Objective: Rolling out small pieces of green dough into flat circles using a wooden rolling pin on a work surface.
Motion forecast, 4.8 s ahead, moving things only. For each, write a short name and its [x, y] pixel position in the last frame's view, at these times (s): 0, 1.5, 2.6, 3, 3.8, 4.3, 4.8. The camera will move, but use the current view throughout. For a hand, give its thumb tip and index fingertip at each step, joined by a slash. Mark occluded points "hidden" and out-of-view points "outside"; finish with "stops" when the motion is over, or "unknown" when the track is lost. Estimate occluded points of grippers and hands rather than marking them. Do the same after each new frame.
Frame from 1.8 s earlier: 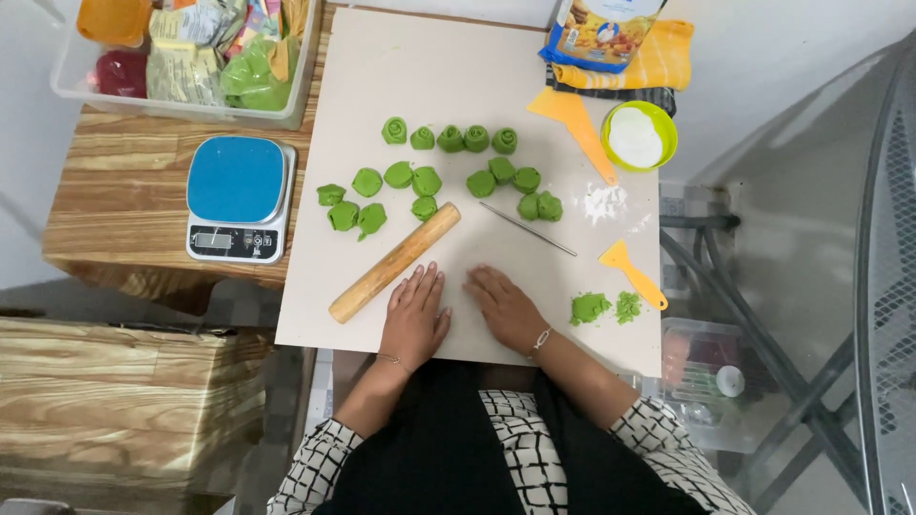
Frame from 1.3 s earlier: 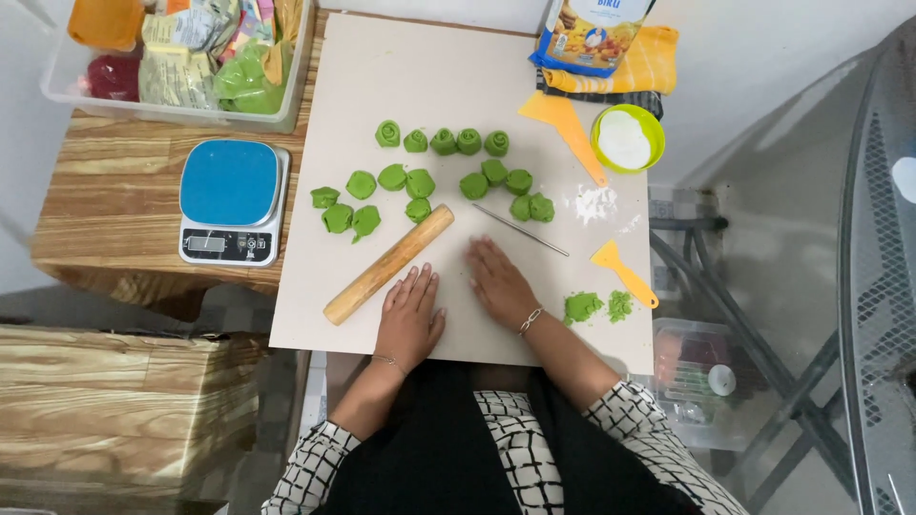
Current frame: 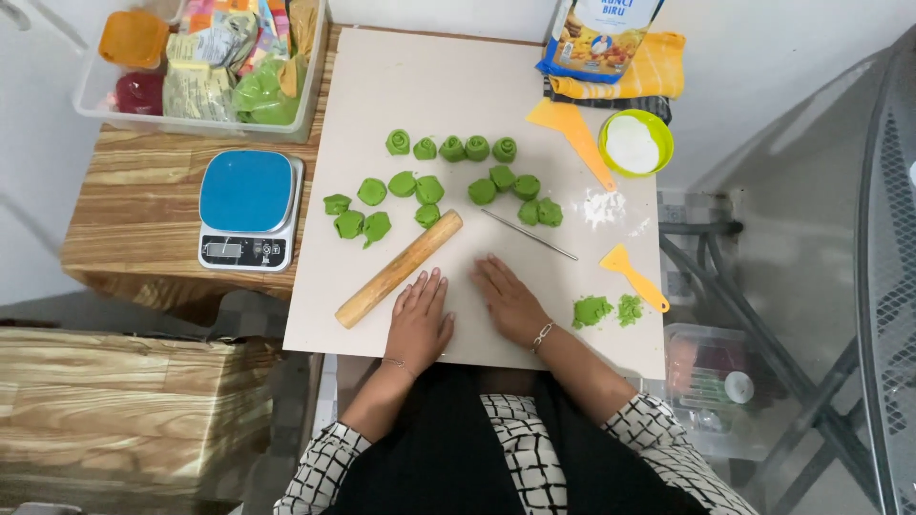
wooden rolling pin: [399, 269] [465, 288] [495, 285] [494, 310] [491, 303] [493, 282] [494, 317]
left hand: [451, 316]/[444, 281] [445, 307]/[446, 279] [480, 262]/[458, 234] [484, 318]/[462, 276] [481, 310]/[461, 271] [476, 266]/[454, 234] [473, 355]/[460, 306]
right hand: [487, 297]/[473, 274] [546, 290]/[540, 275] [526, 258]/[533, 232] [529, 306]/[531, 277] [523, 297]/[529, 269] [521, 251]/[532, 222] [522, 325]/[532, 290]

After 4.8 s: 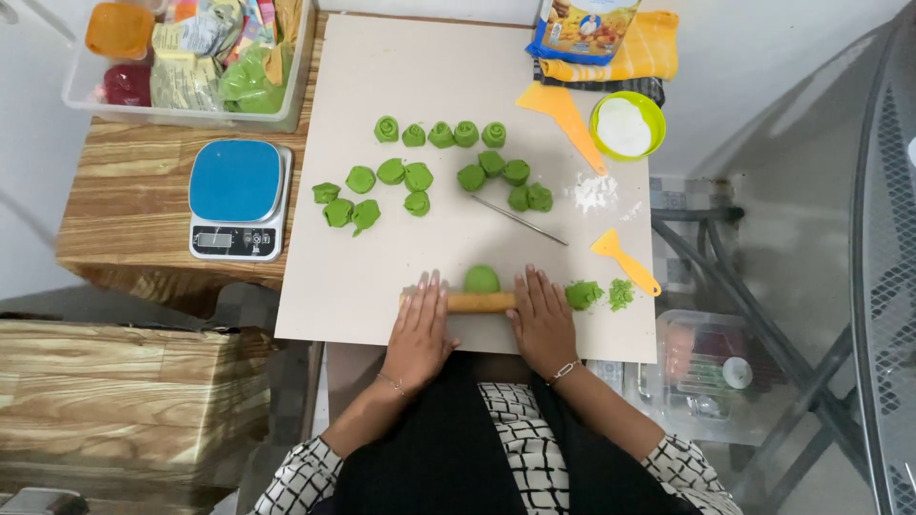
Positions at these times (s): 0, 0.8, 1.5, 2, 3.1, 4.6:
wooden rolling pin: [478, 302] [477, 301] [475, 285] [477, 270] [473, 285] [481, 280]
left hand: [459, 341]/[444, 291] [455, 335]/[439, 286] [456, 303]/[440, 259] [457, 270]/[439, 234] [449, 304]/[440, 264] [460, 255]/[437, 225]
right hand: [507, 310]/[517, 275] [508, 312]/[516, 280] [504, 286]/[518, 257] [509, 251]/[518, 224] [507, 286]/[517, 257] [512, 259]/[521, 232]

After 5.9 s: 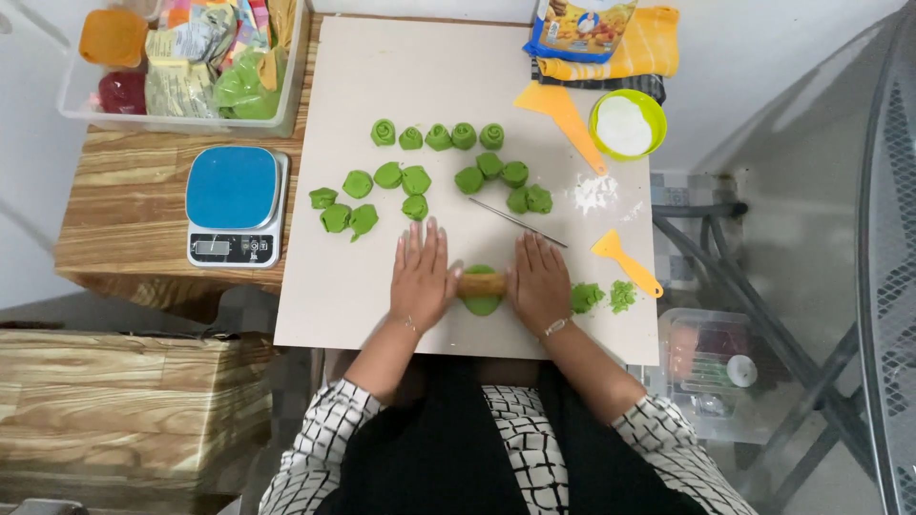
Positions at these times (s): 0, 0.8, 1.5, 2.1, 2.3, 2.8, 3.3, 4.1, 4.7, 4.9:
wooden rolling pin: [478, 285] [476, 272] [476, 280] [475, 300] [476, 280] [474, 297] [472, 265] [477, 267] [474, 283] [477, 271]
left hand: [462, 265]/[444, 232] [461, 249]/[439, 216] [461, 270]/[442, 233] [459, 315]/[441, 271] [458, 266]/[439, 232] [456, 317]/[442, 274] [454, 239]/[434, 209] [459, 251]/[440, 220] [459, 298]/[441, 256] [456, 263]/[438, 236]
right hand: [508, 268]/[519, 240] [505, 252]/[517, 224] [502, 270]/[513, 243] [502, 310]/[511, 275] [500, 264]/[512, 234] [503, 308]/[508, 275] [494, 234]/[508, 203] [501, 240]/[519, 204] [504, 279]/[515, 246] [504, 245]/[518, 210]

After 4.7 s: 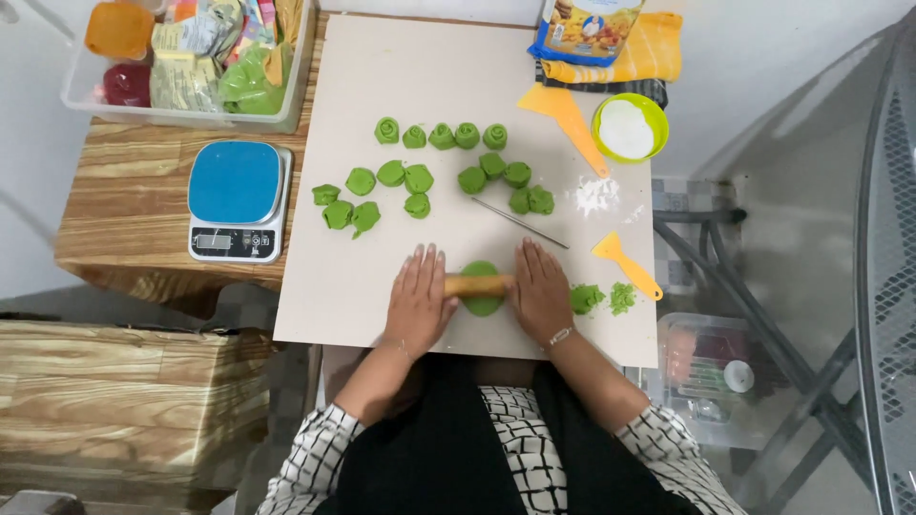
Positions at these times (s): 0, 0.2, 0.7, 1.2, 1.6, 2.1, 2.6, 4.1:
left hand: [460, 299]/[443, 256] [458, 264]/[441, 237] [459, 330]/[445, 283] [458, 309]/[440, 265] [457, 286]/[435, 247] [455, 344]/[438, 296] [452, 272]/[434, 240] [460, 243]/[443, 209]
right hand: [505, 281]/[517, 248] [506, 247]/[520, 212] [506, 319]/[520, 278] [506, 294]/[520, 257] [506, 270]/[522, 240] [513, 329]/[521, 289] [509, 263]/[518, 230] [510, 245]/[527, 216]

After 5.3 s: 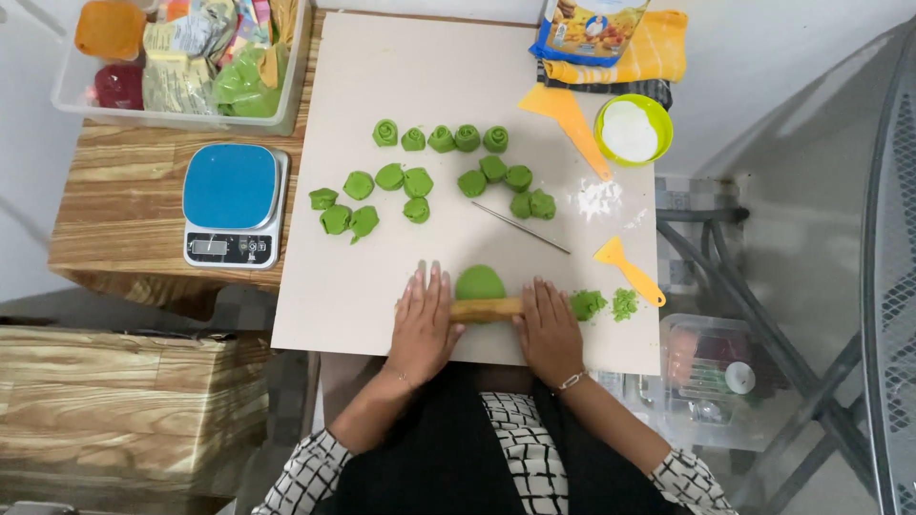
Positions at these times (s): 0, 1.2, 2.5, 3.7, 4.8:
wooden rolling pin: [481, 309] [474, 270] [479, 318] [480, 276] [477, 313]
left hand: [467, 324]/[447, 277] [456, 239]/[434, 204] [462, 355]/[447, 308] [460, 261]/[439, 228] [454, 351]/[446, 306]
right hand: [513, 317]/[525, 287] [507, 235]/[526, 197] [515, 350]/[522, 308] [511, 251]/[525, 218] [518, 336]/[519, 304]

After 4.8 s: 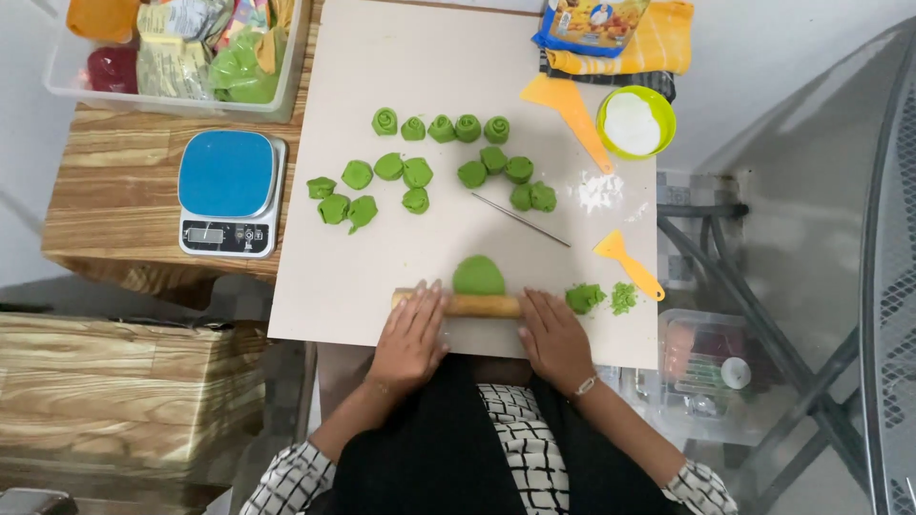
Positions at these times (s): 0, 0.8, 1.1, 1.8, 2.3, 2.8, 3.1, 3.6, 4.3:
wooden rolling pin: [477, 305] [474, 304] [476, 292] [475, 301] [473, 267] [474, 278] [475, 274] [476, 278] [474, 308]
left hand: [454, 343]/[446, 298] [450, 337]/[445, 293] [452, 308]/[444, 266] [452, 338]/[438, 293] [454, 268]/[440, 229] [446, 270]/[441, 264] [451, 254]/[439, 220] [454, 260]/[436, 226] [452, 333]/[441, 287]
right hand: [518, 329]/[519, 296] [511, 328]/[517, 291] [510, 299]/[523, 264] [508, 321]/[517, 285] [506, 248]/[521, 213] [508, 267]/[516, 234] [503, 267]/[515, 227] [506, 272]/[518, 237] [508, 340]/[517, 296]

